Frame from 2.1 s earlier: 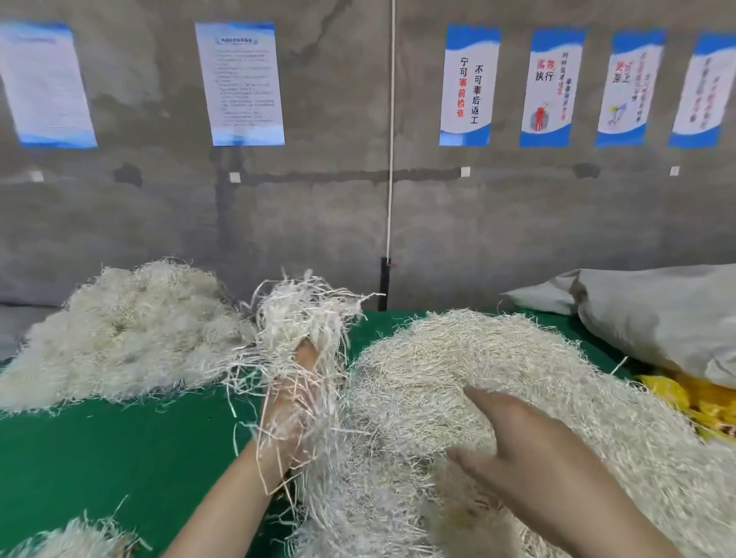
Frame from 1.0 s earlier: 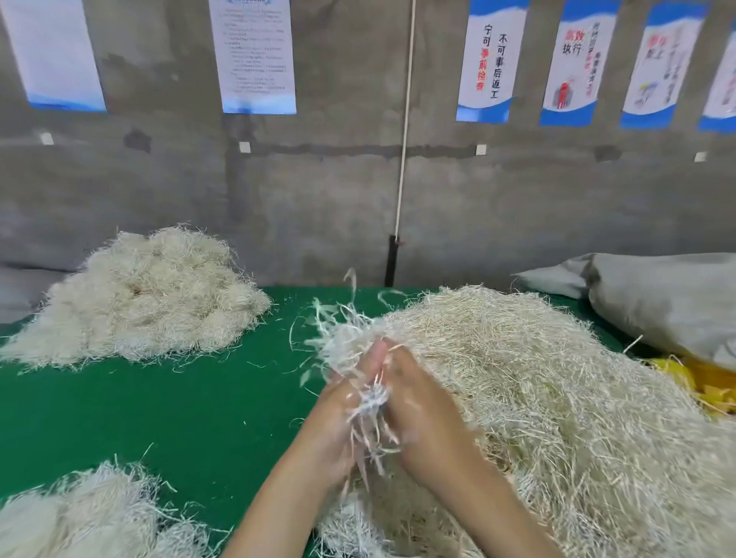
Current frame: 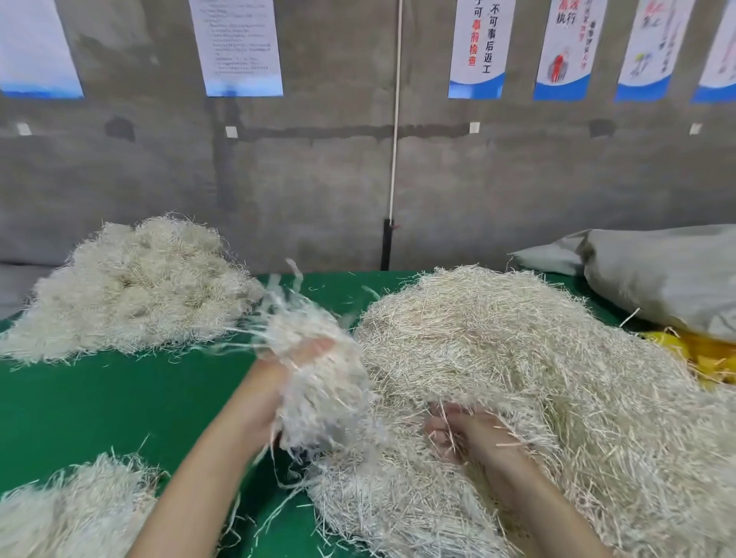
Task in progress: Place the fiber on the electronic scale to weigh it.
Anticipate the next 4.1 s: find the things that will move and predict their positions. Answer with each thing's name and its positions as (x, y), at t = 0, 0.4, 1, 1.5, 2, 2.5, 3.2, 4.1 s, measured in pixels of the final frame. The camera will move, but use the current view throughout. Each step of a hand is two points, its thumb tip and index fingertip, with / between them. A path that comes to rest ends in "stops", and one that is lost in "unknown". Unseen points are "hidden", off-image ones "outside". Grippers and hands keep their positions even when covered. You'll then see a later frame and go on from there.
bunch of pale fiber strands: (316, 374) (377, 398) (310, 360) (343, 390) (374, 444) (408, 526) outside outside
left hand: (316, 342)/(309, 344) (373, 394)/(357, 355) (309, 330)/(327, 328) (351, 361)/(357, 351) (361, 409)/(359, 438) (439, 516)/(381, 431) outside outside
right hand: (440, 421)/(428, 422) (423, 391)/(407, 383) (458, 447)/(446, 450) (396, 500)/(410, 523) (491, 437)/(470, 401) (405, 470)/(444, 433) outside outside/(492, 544)

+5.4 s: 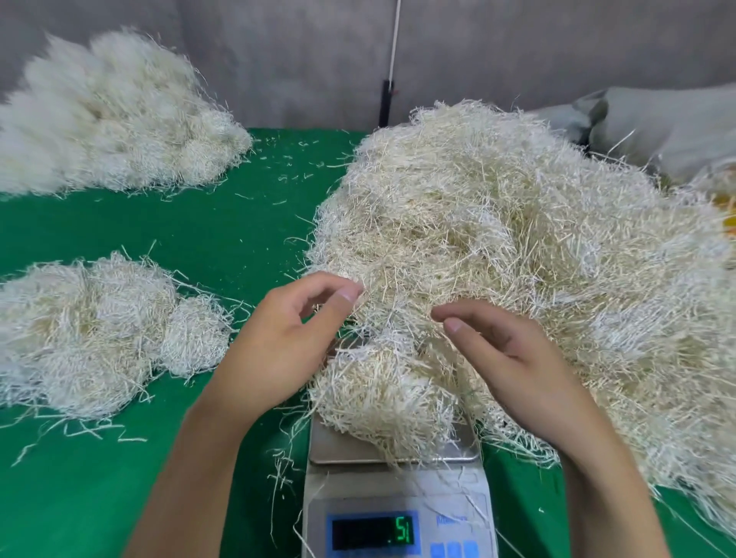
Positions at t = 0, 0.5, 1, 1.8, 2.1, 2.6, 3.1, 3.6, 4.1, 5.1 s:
tuft of pale fiber strands: hidden hidden (404, 252) (414, 180) (406, 191) (350, 176) (338, 187) (359, 215) (305, 153) (295, 100)
left hand: (350, 284)/(366, 288) (383, 232)/(381, 230) (411, 269)/(406, 230) (399, 149)/(391, 151) (402, 138)/(395, 148) (315, 111)/(305, 114) (354, 115)/(350, 116) (349, 180)/(349, 198) (255, 99)/(286, 103) (278, 40)/(302, 44)
right hand: (449, 321)/(429, 310) (467, 262)/(459, 249) (426, 248)/(429, 264) (417, 205)/(445, 156) (446, 220)/(457, 209) (453, 243)/(464, 233) (374, 201)/(367, 178) (445, 220)/(428, 201) (437, 268)/(451, 266) (380, 205)/(378, 228)

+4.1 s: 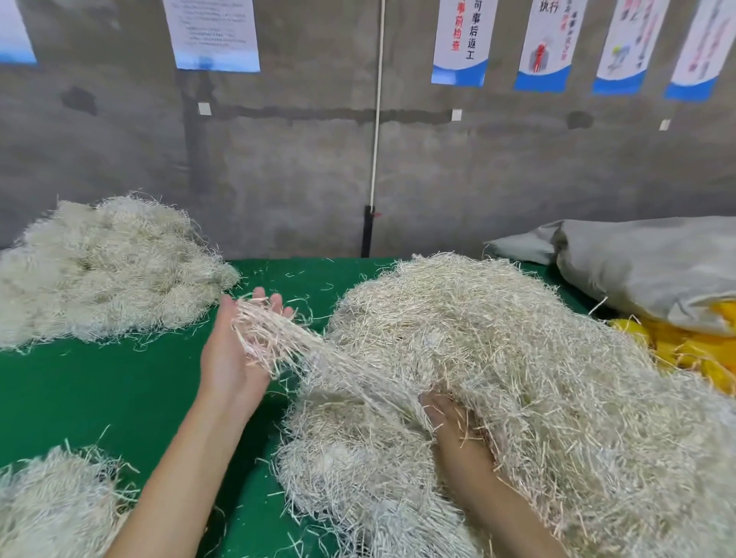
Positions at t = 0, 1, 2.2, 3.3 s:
tuft of pale fiber strands: (282, 339) (269, 315) (320, 444) (239, 306)
left hand: (231, 296)/(264, 292) (254, 264)/(278, 265) (335, 385)/(330, 397) (209, 322)/(195, 272)
right hand: (432, 441)/(447, 433) (363, 393)/(362, 413) (462, 341)/(468, 314) (430, 396)/(436, 386)

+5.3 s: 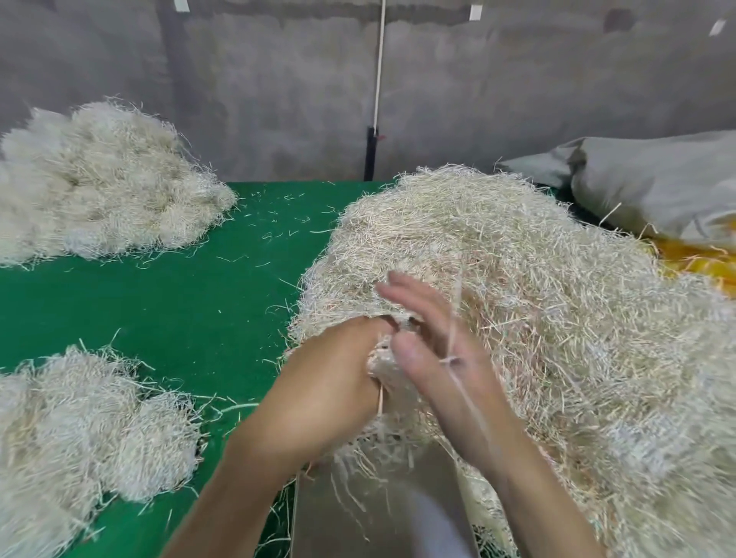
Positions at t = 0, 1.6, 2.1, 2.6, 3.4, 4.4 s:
bunch of pale fiber strands: (385, 391) hidden (402, 522) (373, 554) stops
right hand: (395, 344)/(378, 271) (510, 460)/(491, 438) (403, 531)/(416, 498) (473, 533)/(455, 455) (526, 489)/(502, 441) (500, 505)/(480, 444)

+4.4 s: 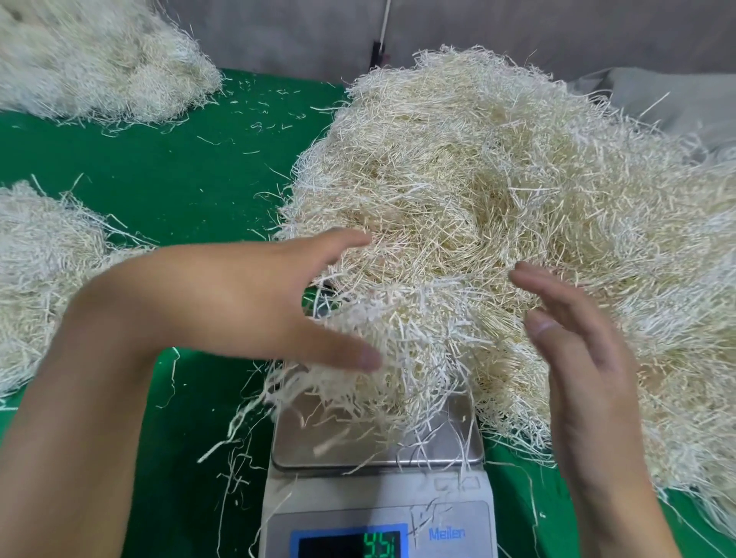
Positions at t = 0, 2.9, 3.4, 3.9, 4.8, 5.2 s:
bunch of pale fiber strands: (391, 357) hidden hidden hidden (314, 157) (271, 128)

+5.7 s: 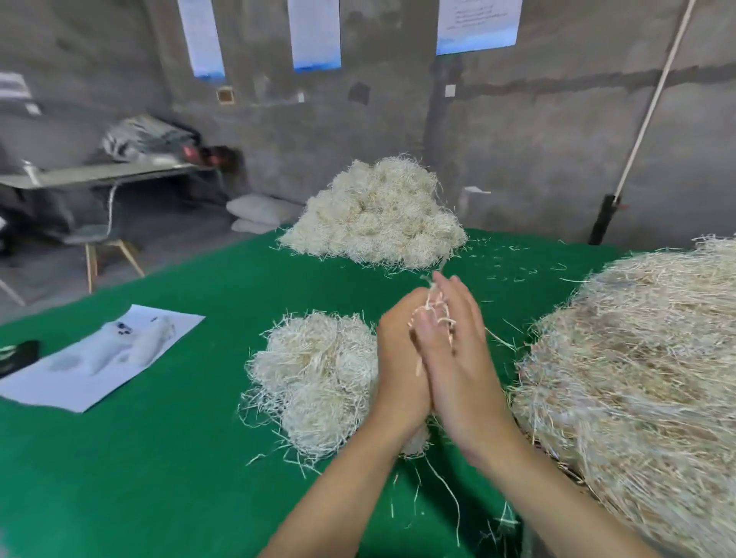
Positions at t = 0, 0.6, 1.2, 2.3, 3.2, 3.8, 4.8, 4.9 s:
bunch of pale fiber strands: (432, 324) (378, 294) (355, 346) hidden hidden hidden hidden hidden
tuft of pale fiber strands: hidden hidden hidden hidden (726, 281) outside (620, 255) (630, 292)
left hand: (437, 310)/(449, 325) (395, 272)/(386, 269) (364, 350)/(375, 335) (703, 475)/(690, 385) outside/(691, 234) outside/(697, 349) (657, 205)/(664, 224) (693, 285)/(654, 304)
right hand: (421, 316)/(426, 268) (410, 274)/(352, 296) (462, 299)/(439, 314) outside outside outside outside outside

